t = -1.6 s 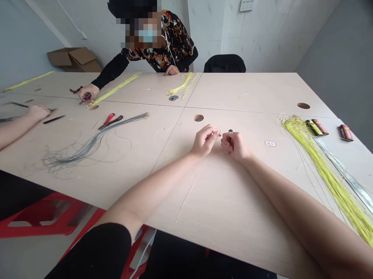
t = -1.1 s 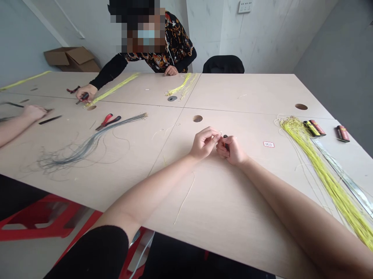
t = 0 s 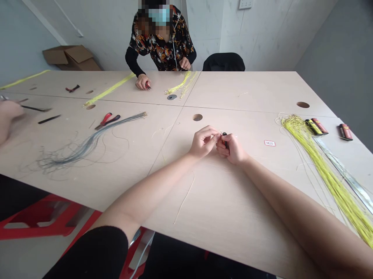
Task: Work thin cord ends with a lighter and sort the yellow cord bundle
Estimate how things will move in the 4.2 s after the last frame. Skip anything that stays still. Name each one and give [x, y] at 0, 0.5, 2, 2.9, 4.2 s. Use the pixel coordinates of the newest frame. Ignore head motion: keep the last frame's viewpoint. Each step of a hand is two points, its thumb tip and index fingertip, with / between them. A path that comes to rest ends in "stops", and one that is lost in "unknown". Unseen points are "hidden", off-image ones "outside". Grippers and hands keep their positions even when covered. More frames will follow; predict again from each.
black and orange lighter: [225, 139] [225, 140] [236, 134] stops
right hand: [220, 138]/[226, 145] [220, 137]/[226, 146] [220, 133]/[220, 137] stops

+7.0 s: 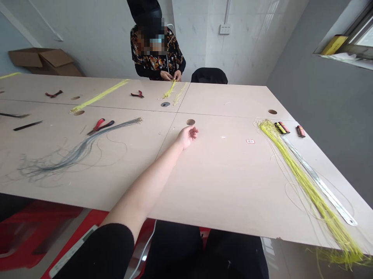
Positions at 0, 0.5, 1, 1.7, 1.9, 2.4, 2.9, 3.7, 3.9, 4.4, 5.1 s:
black and orange lighter: hidden [309, 136] [280, 131] [239, 123] [227, 132] [230, 134] [228, 133] [228, 134] [224, 136] [222, 137] [219, 139]
short thin cord piece: hidden hidden hidden hidden hidden hidden [174, 129] [205, 136] [206, 138] stops
left hand: [194, 126]/[194, 129] [194, 126]/[194, 129] [195, 126]/[195, 130] [201, 130]/[200, 134] [199, 129]/[199, 134] [174, 131]/[174, 127] [172, 131]/[172, 130] [201, 134]/[202, 137] [203, 135]/[203, 138] [204, 136]/[204, 138] [206, 137]/[205, 138]

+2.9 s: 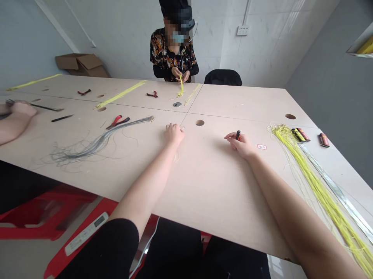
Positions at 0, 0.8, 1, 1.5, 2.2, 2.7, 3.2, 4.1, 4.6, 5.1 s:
black and orange lighter: [237, 136] [237, 137] [233, 139] [231, 139] [227, 141] stops
short thin cord piece: [183, 129] [213, 137] [214, 140] [215, 140] [215, 142] hidden hidden hidden hidden [218, 142]
left hand: [180, 131]/[181, 130] [209, 135]/[210, 138] [210, 136]/[211, 139] [212, 137]/[212, 139] [213, 138]/[213, 140] [214, 139]/[213, 141] [214, 139]/[213, 141] [213, 139]/[213, 141] [214, 140]/[214, 141] [219, 143]/[214, 145]
right hand: [226, 139]/[226, 140] [224, 140]/[224, 138] [221, 142]/[222, 140] [217, 142]/[220, 140] [216, 145]/[218, 143] [216, 146]/[218, 145] [216, 145]/[217, 142] [216, 145]/[219, 146] stops

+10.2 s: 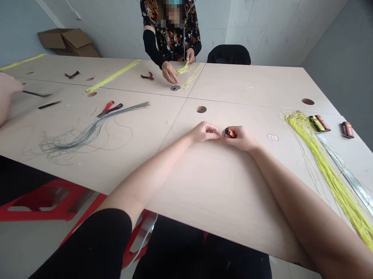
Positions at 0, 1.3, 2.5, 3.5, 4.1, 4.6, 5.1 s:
right hand: [224, 139]/[227, 140] [223, 138]/[224, 139] [223, 137]/[228, 139] [222, 134]/[222, 135] stops

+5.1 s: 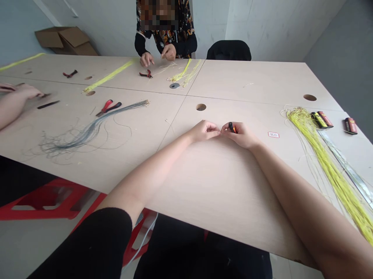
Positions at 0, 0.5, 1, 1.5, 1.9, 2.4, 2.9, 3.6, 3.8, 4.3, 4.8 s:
black and orange lighter: [233, 128] [233, 127] [232, 127] [233, 127] [231, 129] [231, 128] [232, 127] [231, 128] [232, 127] [239, 124] [234, 128]
short thin cord piece: [221, 132] [221, 131] [221, 130] [221, 132] [220, 134] [221, 132] [220, 130] [221, 132] [220, 128] [221, 118] [226, 120]
left hand: [222, 134]/[217, 138] [221, 132]/[218, 137] [222, 132]/[218, 136] [222, 134]/[220, 137] [218, 134]/[220, 138] [219, 132]/[219, 137] [219, 131]/[219, 137] [219, 132]/[219, 137] [220, 129]/[219, 134] [223, 119]/[221, 126] [227, 116]/[225, 124]
right hand: [222, 132]/[222, 135] [221, 132]/[222, 135] [222, 133]/[223, 132] [223, 132]/[223, 134] [223, 134]/[224, 136] [223, 133]/[224, 135] [222, 133]/[222, 134] [223, 133]/[225, 135] [224, 132]/[225, 134] [237, 115]/[237, 129] [232, 123]/[234, 137]

